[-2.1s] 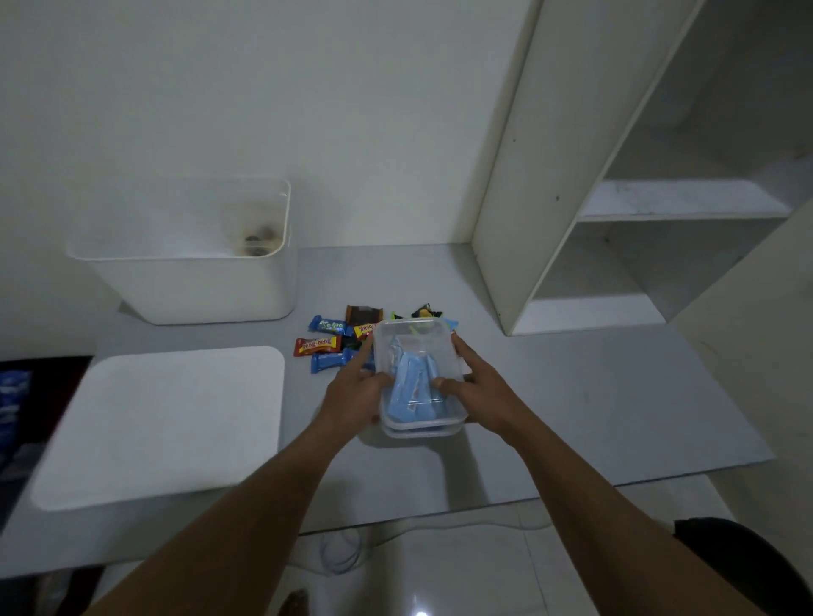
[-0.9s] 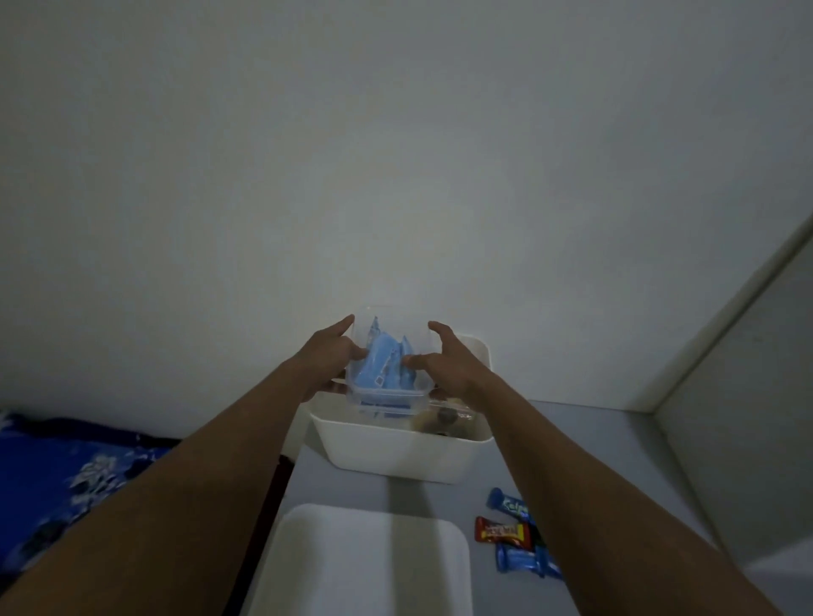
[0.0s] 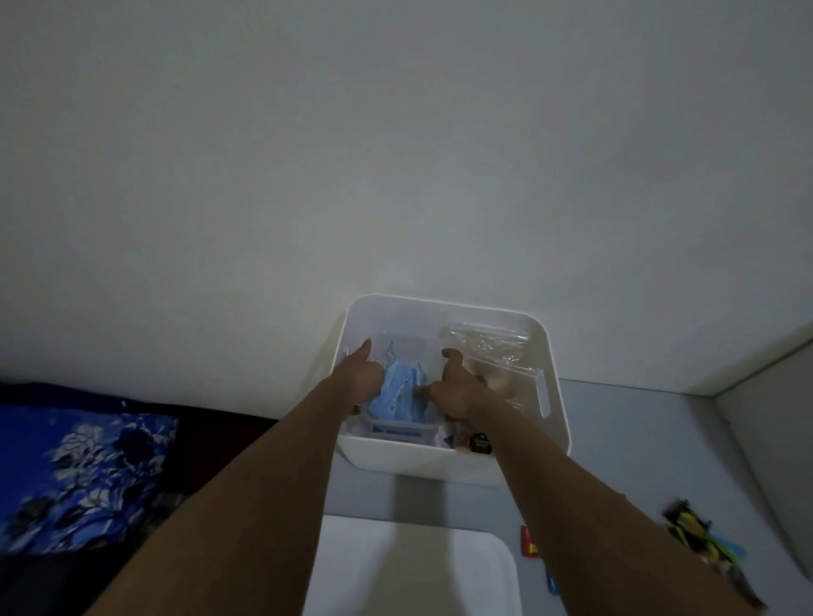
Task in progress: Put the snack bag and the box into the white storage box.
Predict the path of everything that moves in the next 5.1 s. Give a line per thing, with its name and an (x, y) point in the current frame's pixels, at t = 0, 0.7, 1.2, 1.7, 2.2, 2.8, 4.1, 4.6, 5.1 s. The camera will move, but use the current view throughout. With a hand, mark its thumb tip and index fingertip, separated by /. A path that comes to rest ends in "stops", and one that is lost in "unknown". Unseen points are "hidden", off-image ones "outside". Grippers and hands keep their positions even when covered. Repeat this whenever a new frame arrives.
clear plastic box with blue packets: (401, 389) (396, 397) (388, 373) stops
bunch of blue and red snack packets: (530, 544) (530, 544) (530, 544) (530, 544) (555, 518) (584, 521) (482, 362) hidden hidden
bunch of snack packets with a yellow wrapper: (629, 551) (629, 551) (629, 551) (629, 551) (625, 530) (673, 512) hidden hidden hidden
left hand: (372, 376)/(370, 340) (393, 359)/(379, 340) (551, 406)/(518, 355) (632, 570)/(611, 532) (610, 580)/(574, 526) (620, 554)/(606, 525) (494, 374)/(489, 358) (541, 414)/(518, 381) (626, 548)/(605, 519)
right hand: (416, 389)/(447, 350) (423, 376)/(432, 353) (597, 413)/(602, 375) (671, 553)/(665, 500) (636, 550)/(641, 529) (678, 524)/(690, 516) (553, 379)/(552, 372) (564, 391)/(565, 375) (653, 492)/(652, 459)

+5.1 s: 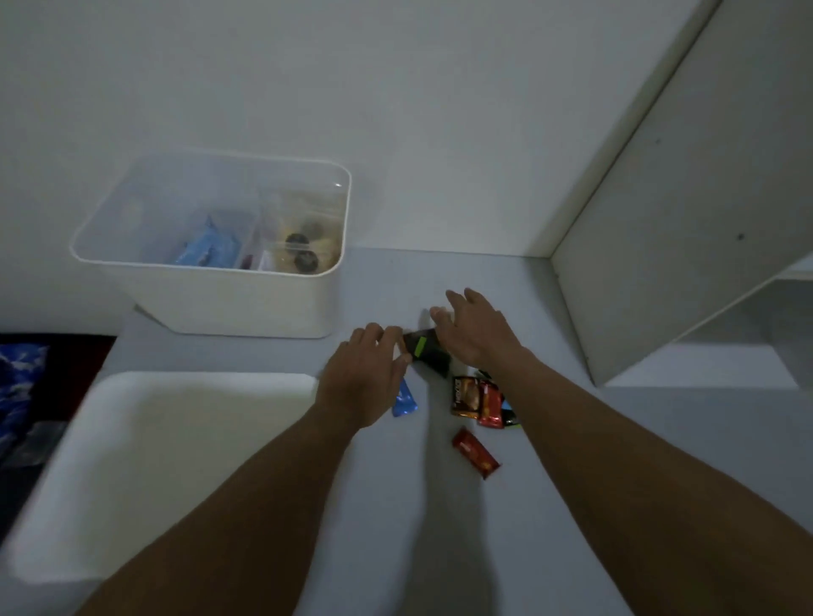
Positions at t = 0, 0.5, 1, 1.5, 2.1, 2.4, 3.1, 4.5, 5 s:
bunch of black-green and blue snack packets: (422, 357) (427, 355) (426, 341) (295, 185) (239, 173) (299, 199) hidden hidden hidden
bunch of black-yellow and light blue snack packets: hidden (498, 349) (490, 327) (374, 178) (265, 262) (265, 262) (265, 262) hidden hidden
bunch of brown, red and black snack packets: (483, 401) (483, 401) (483, 401) (483, 401) (483, 401) (483, 401) (483, 401) (493, 412) (432, 293)
left hand: (404, 355)/(396, 338) (447, 373)/(431, 351) (447, 345)/(426, 332) (312, 181)/(282, 173) (241, 162)/(224, 166) (305, 190)/(289, 195) (408, 345)/(401, 312) (450, 415)/(432, 413) (373, 308)/(355, 303)
right hand: (437, 309)/(452, 290) (479, 358)/(486, 337) (487, 328)/(486, 315) (369, 183)/(379, 177) (294, 194)/(310, 200) (324, 206)/(345, 200) (445, 319)/(463, 304) (484, 415)/(501, 400) (414, 292)/(439, 281)

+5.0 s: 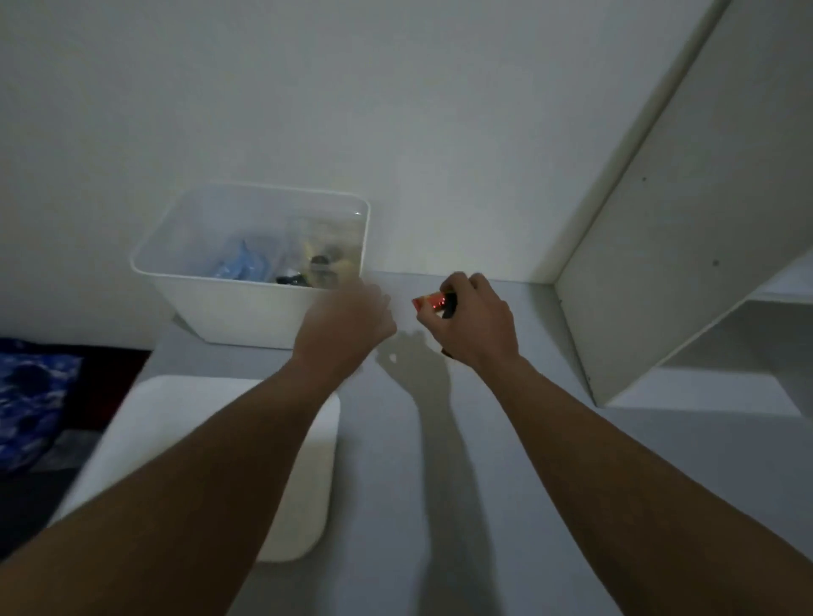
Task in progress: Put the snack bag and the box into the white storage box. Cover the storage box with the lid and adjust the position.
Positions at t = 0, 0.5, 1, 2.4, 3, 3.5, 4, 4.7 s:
white storage box lid: (191, 451) (191, 451) (191, 451) (207, 467) (180, 460) (183, 350) (226, 226) (241, 220)
bunch of brown, red and black snack packets: (437, 305) (307, 211) (320, 275) (320, 275) (320, 275) hidden hidden hidden
left hand: (384, 316)/(368, 312) (249, 192)/(235, 204) (317, 218)/(308, 228) (174, 457)/(111, 424) (99, 415)/(68, 411) (64, 321)/(52, 320) (102, 213)/(125, 217) (164, 221)/(173, 212)
right hand: (421, 303)/(443, 295) (275, 204)/(303, 205) (346, 231)/(366, 224) (288, 465)/(327, 432) (310, 443)/(332, 422) (346, 342)/(368, 314) (355, 243)/(355, 246) (364, 244)/(354, 241)

